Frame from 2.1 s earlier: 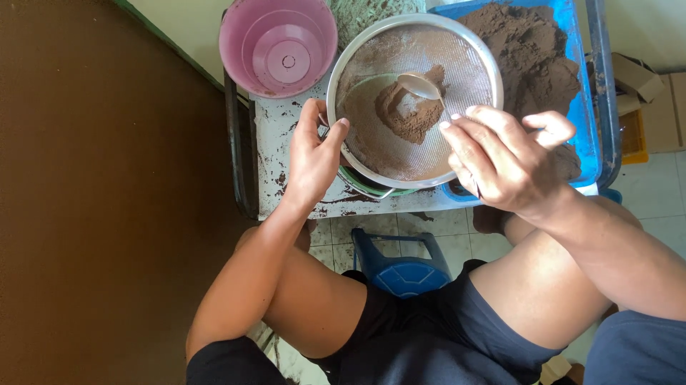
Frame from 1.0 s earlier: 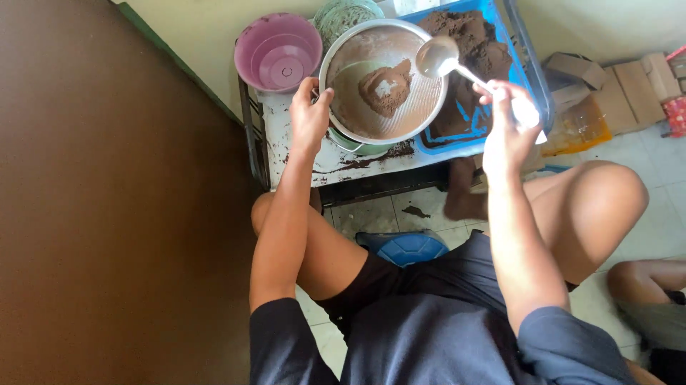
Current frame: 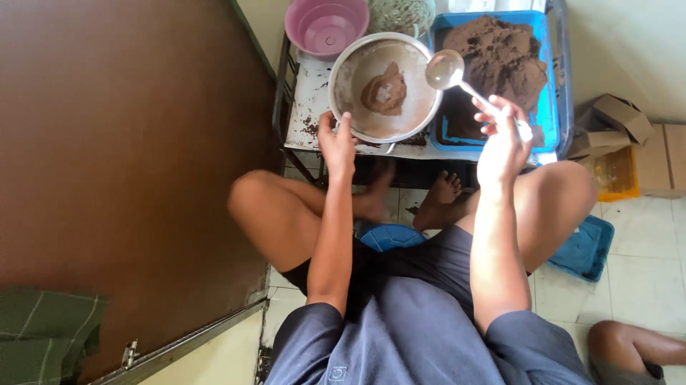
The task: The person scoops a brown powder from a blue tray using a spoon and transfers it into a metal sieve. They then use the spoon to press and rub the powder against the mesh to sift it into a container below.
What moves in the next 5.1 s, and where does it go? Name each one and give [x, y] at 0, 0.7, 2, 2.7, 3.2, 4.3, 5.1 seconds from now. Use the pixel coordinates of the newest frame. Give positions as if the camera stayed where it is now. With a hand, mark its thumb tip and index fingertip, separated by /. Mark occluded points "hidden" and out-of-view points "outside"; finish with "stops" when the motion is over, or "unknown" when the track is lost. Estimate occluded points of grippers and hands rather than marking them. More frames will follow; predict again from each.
round metal mesh sieve: [386, 88] [391, 79] [398, 71] [407, 63] [404, 79] stops
metal spoon: [468, 90] [479, 123] [469, 68] [443, 59] [435, 83] [447, 84] [435, 79]
left hand: [344, 114]/[341, 112] [360, 104]/[350, 103] [365, 100]/[351, 100] [363, 107]/[360, 107] [364, 112]/[354, 106] [366, 111]/[353, 101] [363, 109]/[349, 99]
right hand: [509, 109]/[494, 100] [518, 143]/[505, 134] [494, 85]/[487, 77] [465, 71]/[461, 66] [449, 93]/[443, 87] [472, 96]/[469, 90] [460, 81]/[457, 79]

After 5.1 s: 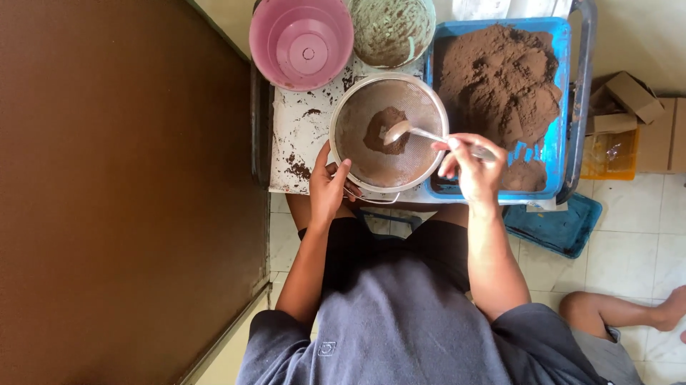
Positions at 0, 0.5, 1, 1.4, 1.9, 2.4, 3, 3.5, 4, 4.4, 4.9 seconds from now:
metal spoon: [426, 135] [413, 137] [412, 126] [422, 131] [431, 131] [429, 119] [424, 132] [429, 125] [433, 123] stops
right hand: [453, 141]/[450, 136] [416, 146]/[411, 139] [421, 146]/[417, 136] [432, 155]/[428, 143] [443, 149]/[439, 141] [440, 142]/[433, 135] [433, 149]/[428, 141] [437, 151]/[432, 143] [441, 153]/[436, 142] stops

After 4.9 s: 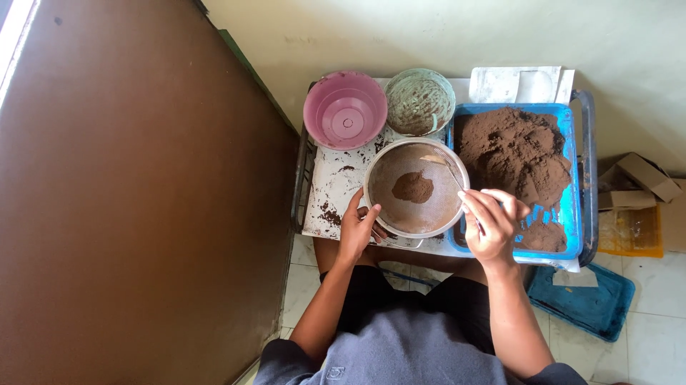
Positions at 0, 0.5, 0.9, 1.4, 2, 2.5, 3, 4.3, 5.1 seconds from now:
metal spoon: [453, 178] [455, 178] [465, 185] [443, 183] [443, 186] [436, 194] [456, 186] [421, 199] [460, 208]
right hand: [461, 203]/[457, 192] [464, 209]/[460, 199] [470, 206]/[464, 195] [447, 204]/[444, 196] [449, 216]/[445, 204] [447, 213]/[438, 203] [460, 212]/[455, 203] [430, 221]/[422, 215] [454, 221]/[462, 215]

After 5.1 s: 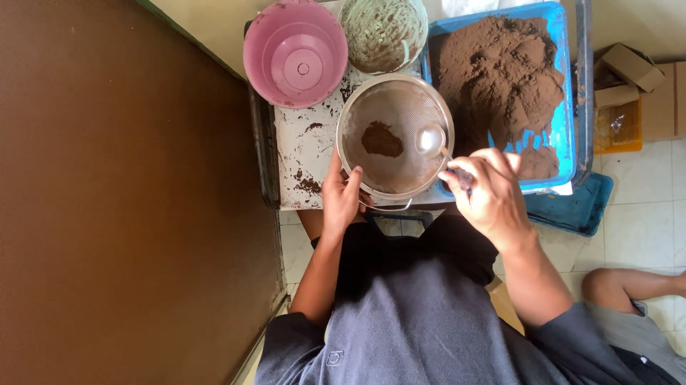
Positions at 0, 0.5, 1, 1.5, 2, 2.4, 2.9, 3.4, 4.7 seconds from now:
metal spoon: [446, 155] [430, 146] [445, 144] [435, 147] [422, 152] [439, 151] [431, 156] [479, 143] [471, 154]
left hand: [355, 170]/[339, 141] [363, 177]/[345, 148] [355, 176]/[338, 150] [353, 175]/[338, 150] [363, 175]/[345, 151] [358, 175]/[342, 152] [356, 176]/[344, 154] [355, 172]/[341, 147] [357, 174]/[342, 149]
right hand: [441, 172]/[450, 162] [441, 165]/[441, 158] [454, 181]/[447, 172] [444, 171]/[433, 164] [437, 184]/[425, 179] [452, 178]/[443, 174] [446, 184]/[433, 176] [487, 200]/[477, 182] [481, 188]/[470, 184]

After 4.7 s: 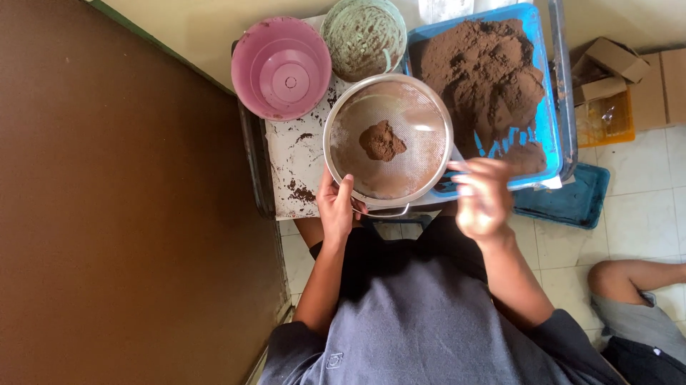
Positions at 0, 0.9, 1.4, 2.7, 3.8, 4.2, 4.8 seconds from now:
round metal mesh sieve: [388, 140] [386, 141] [384, 139] [379, 134] [377, 134] [374, 129] [384, 136]
metal spoon: [452, 150] [416, 153] [416, 145] [456, 150] [499, 106] [460, 154] [442, 145]
right hand: [465, 182]/[455, 179] [432, 189]/[424, 185] [433, 173]/[420, 170] [474, 166]/[462, 165] [511, 161]/[512, 145] [472, 172]/[464, 170] [467, 186]/[457, 184]

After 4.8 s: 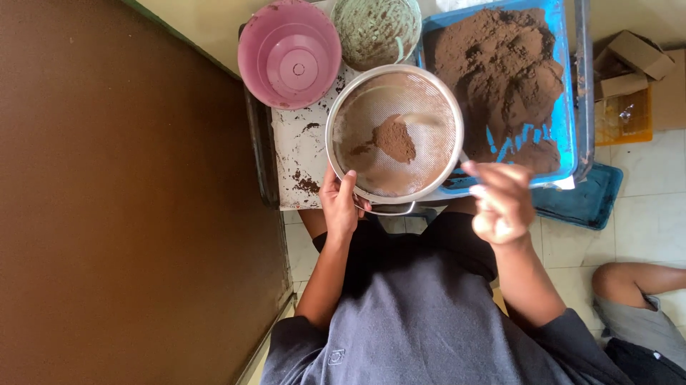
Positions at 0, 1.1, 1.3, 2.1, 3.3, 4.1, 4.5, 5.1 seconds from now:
metal spoon: [456, 148] [427, 157] [427, 156] [434, 148] [484, 141] [438, 147] [434, 148] [509, 145]
right hand: [479, 191]/[469, 188] [452, 186]/[438, 179] [454, 190]/[438, 181] [465, 183]/[451, 175] [508, 162]/[495, 163] [454, 182]/[446, 175] [461, 190]/[449, 182] [545, 166]/[539, 166]

